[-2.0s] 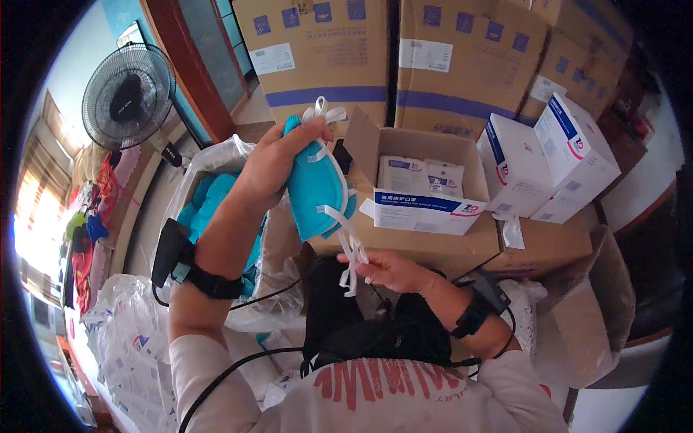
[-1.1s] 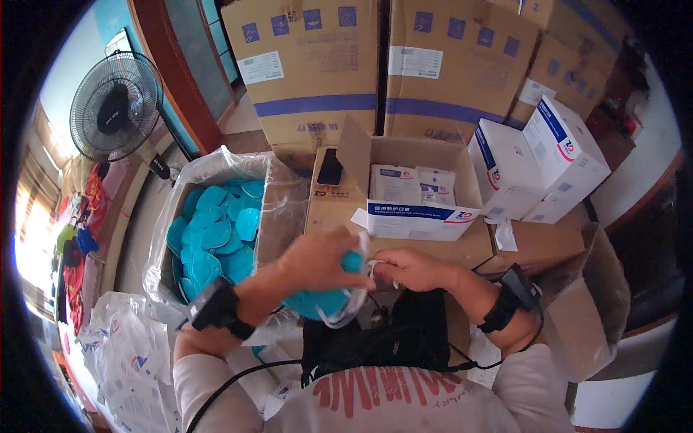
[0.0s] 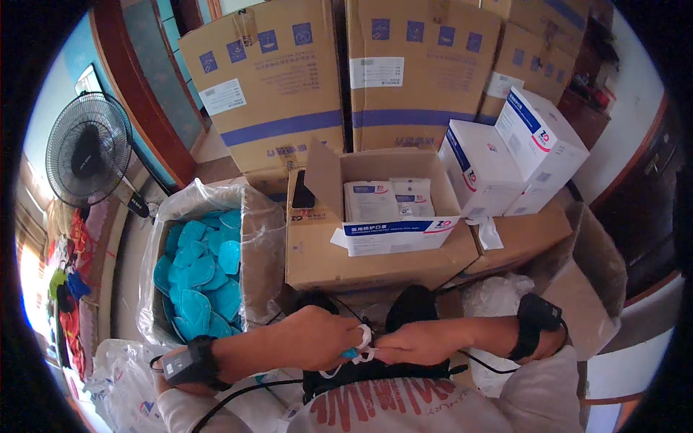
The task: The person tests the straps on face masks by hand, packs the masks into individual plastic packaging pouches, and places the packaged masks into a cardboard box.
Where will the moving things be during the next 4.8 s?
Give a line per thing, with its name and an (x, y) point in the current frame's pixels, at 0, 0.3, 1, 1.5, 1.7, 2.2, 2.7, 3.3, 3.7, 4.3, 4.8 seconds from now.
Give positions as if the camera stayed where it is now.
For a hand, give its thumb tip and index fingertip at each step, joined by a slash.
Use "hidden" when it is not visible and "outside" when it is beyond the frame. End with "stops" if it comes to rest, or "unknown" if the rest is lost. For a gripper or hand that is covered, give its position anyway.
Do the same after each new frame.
teal face masks: (349, 353) (342, 357) (324, 318) (333, 308) (342, 299) (321, 294) (337, 249) (371, 232) (267, 201) (304, 228) (286, 226)
white elastic mask straps: (366, 344) (366, 350) (359, 287) (371, 327) (369, 324) (339, 316) (319, 257) (299, 188) (292, 161) (340, 252) (287, 313)
left hand: (339, 355)/(350, 336) (336, 362)/(344, 343) (356, 312)/(347, 283) (358, 267)/(350, 266) (367, 264)/(359, 261) (337, 230)/(331, 238) (341, 206)/(335, 214) (376, 184)/(371, 188) (234, 155)/(247, 167) (282, 172)/(285, 178) (262, 188)/(265, 198)
right hand: (381, 353)/(390, 354) (408, 359)/(418, 365) (459, 303)/(455, 308) (444, 285)/(444, 290) (407, 278)/(396, 267) (341, 301)/(341, 293) (330, 275)/(341, 284) (369, 281)/(383, 282) (416, 223)/(412, 241) (342, 268)/(345, 266) (280, 261)/(287, 284)

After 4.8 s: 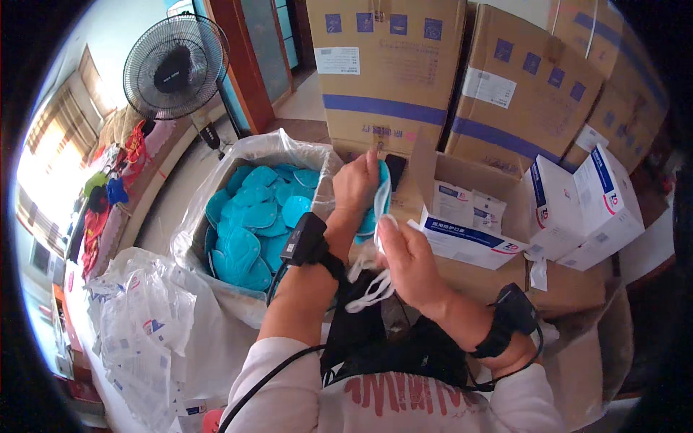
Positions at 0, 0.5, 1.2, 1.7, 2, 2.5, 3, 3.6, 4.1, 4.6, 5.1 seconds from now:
teal face masks: (376, 198) (259, 207) hidden hidden hidden hidden hidden hidden hidden hidden hidden
white elastic mask straps: (371, 276) (494, 321) hidden hidden hidden hidden hidden hidden hidden hidden hidden
white plastic mask pouch: (453, 205) (453, 205) (453, 205) (455, 202) (445, 204) (475, 170) (485, 228) (454, 267) (421, 292) (410, 300) (398, 266)
left hand: (366, 154)/(363, 165) (231, 181)/(230, 184) (305, 160)/(305, 148) (456, 232)/(451, 222) (454, 232)/(449, 226) (462, 220)/(456, 214) (477, 212)/(472, 193) (452, 246)/(449, 236) (448, 271)/(447, 263) (432, 266)/(430, 265) (400, 205)/(399, 212)
right hand: (386, 223)/(380, 249) (502, 288)/(495, 295) (547, 326)/(550, 329) (468, 197)/(473, 200) (453, 205)/(461, 208) (484, 177)/(483, 177) (501, 247)/(497, 233) (475, 249)/(476, 241) (457, 279)/(462, 276) (445, 275)/(448, 276) (432, 323)/(442, 317)

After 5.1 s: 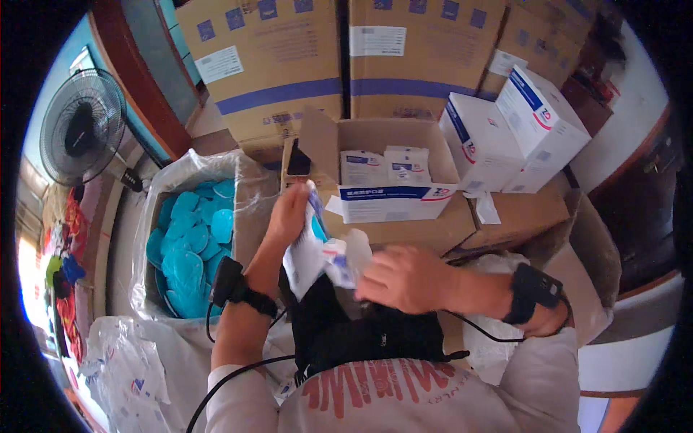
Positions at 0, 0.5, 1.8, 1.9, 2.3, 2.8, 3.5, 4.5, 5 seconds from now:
white plastic mask pouch: (316, 251) (326, 232) (312, 243) (315, 242) (308, 243) (271, 238) (73, 320) hidden hidden
teal face masks: (318, 228) (342, 234) (395, 248) (387, 259) (364, 273) (505, 162) (437, 134) (389, 235) (376, 235)
white elastic mask straps: hidden hidden (358, 269) (363, 288) (342, 285) (449, 117) (444, 174) (385, 270) (359, 275)
left hand: (305, 188)/(309, 195) (307, 186)/(307, 183) (270, 211)/(276, 206) (276, 213)/(279, 208) (282, 212)/(284, 208) (218, 208)/(217, 205) (86, 329)/(82, 343) (348, 184)/(352, 178) (354, 207)/(355, 198)
right hand: (366, 300)/(375, 291) (361, 227)/(365, 221) (366, 163)/(359, 170) (337, 219)/(341, 210) (332, 229)/(337, 226) (452, 165)/(454, 147) (453, 160)/(448, 150) (410, 245)/(384, 218) (347, 178)/(334, 140)

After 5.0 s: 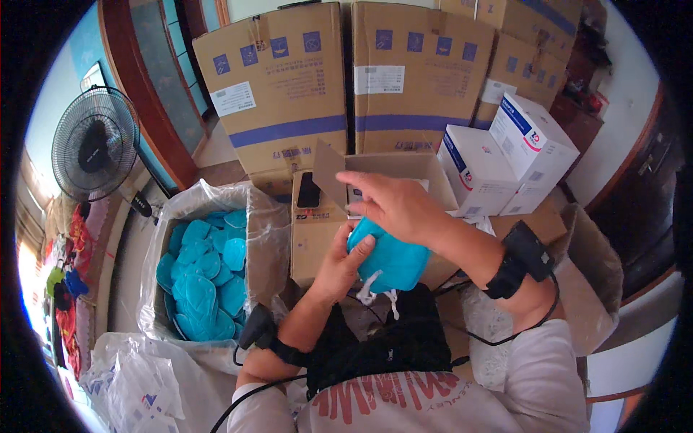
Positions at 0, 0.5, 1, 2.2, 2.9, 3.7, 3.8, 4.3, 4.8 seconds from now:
teal face masks: (388, 257) (356, 235) (372, 246) (369, 255) (304, 226) (366, 307) (361, 314) (313, 367) (284, 275)
white elastic mask straps: (374, 292) (350, 283) (345, 277) (378, 296) (364, 247) (367, 273) (361, 281) (366, 336) (280, 231)
left hand: (367, 233)/(367, 226) (335, 228)/(328, 226) (341, 233)/(339, 227) (361, 208)/(357, 211) (286, 182)/(285, 194) (370, 283)/(361, 277) (369, 298)/(360, 296) (336, 353)/(323, 346) (267, 235)/(276, 230)
right hand: (361, 207)/(350, 174) (384, 227)/(372, 216) (394, 235)/(388, 223) (379, 246)/(382, 234) (395, 255)/(390, 265) (378, 276)/(378, 274) (380, 288)/(381, 287) (435, 333)/(440, 330) (457, 229)/(452, 235)

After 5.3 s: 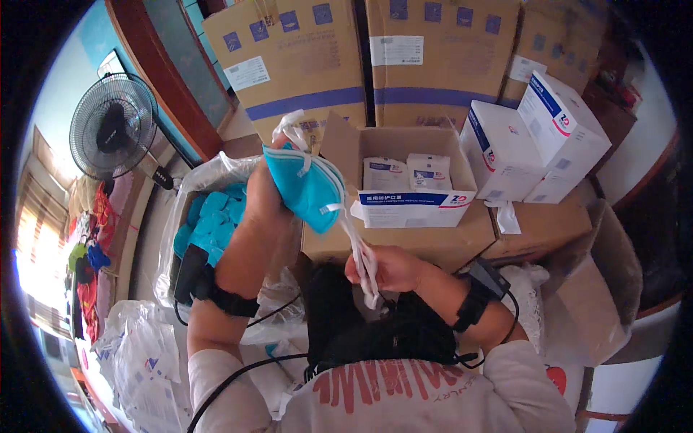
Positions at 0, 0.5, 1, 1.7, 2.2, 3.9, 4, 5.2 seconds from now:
teal face masks: (306, 188) (277, 185) (337, 284) (338, 294) (336, 297) (329, 332) (326, 338) (296, 277)
white elastic mask straps: (363, 260) (351, 247) (363, 234) (365, 242) (368, 249) (373, 297) (374, 302) (315, 248)
left hand: (279, 140)/(299, 141) (253, 141)/(265, 140) (373, 251)/(375, 240) (364, 257)/(367, 267) (368, 269)/(366, 267) (362, 297)/(361, 311) (361, 306)/(359, 320) (310, 236)/(313, 241)
right hand: (361, 242)/(346, 272) (374, 262)/(372, 281) (370, 234)/(373, 233) (374, 234)/(374, 243) (367, 246)/(368, 250) (381, 302)/(392, 301) (385, 310)/(396, 307) (492, 306)/(490, 309)

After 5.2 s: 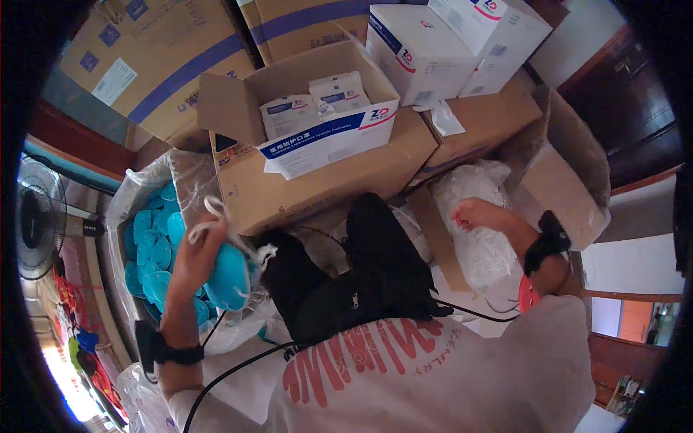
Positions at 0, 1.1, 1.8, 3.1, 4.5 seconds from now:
teal face masks: (228, 277) (247, 218) (228, 189) (232, 151) (152, 233)
white elastic mask straps: (233, 236) (292, 260) hidden (199, 234) (337, 233)
left hand: (221, 226)/(228, 229) (224, 168)/(238, 173) (220, 140)/(223, 160) (194, 134)/(214, 145) (124, 242)/(132, 240)
right hand: (458, 219)/(456, 223) (268, 217)/(275, 216) (218, 230)/(235, 236) (213, 255)/(216, 230) (320, 202)/(336, 225)

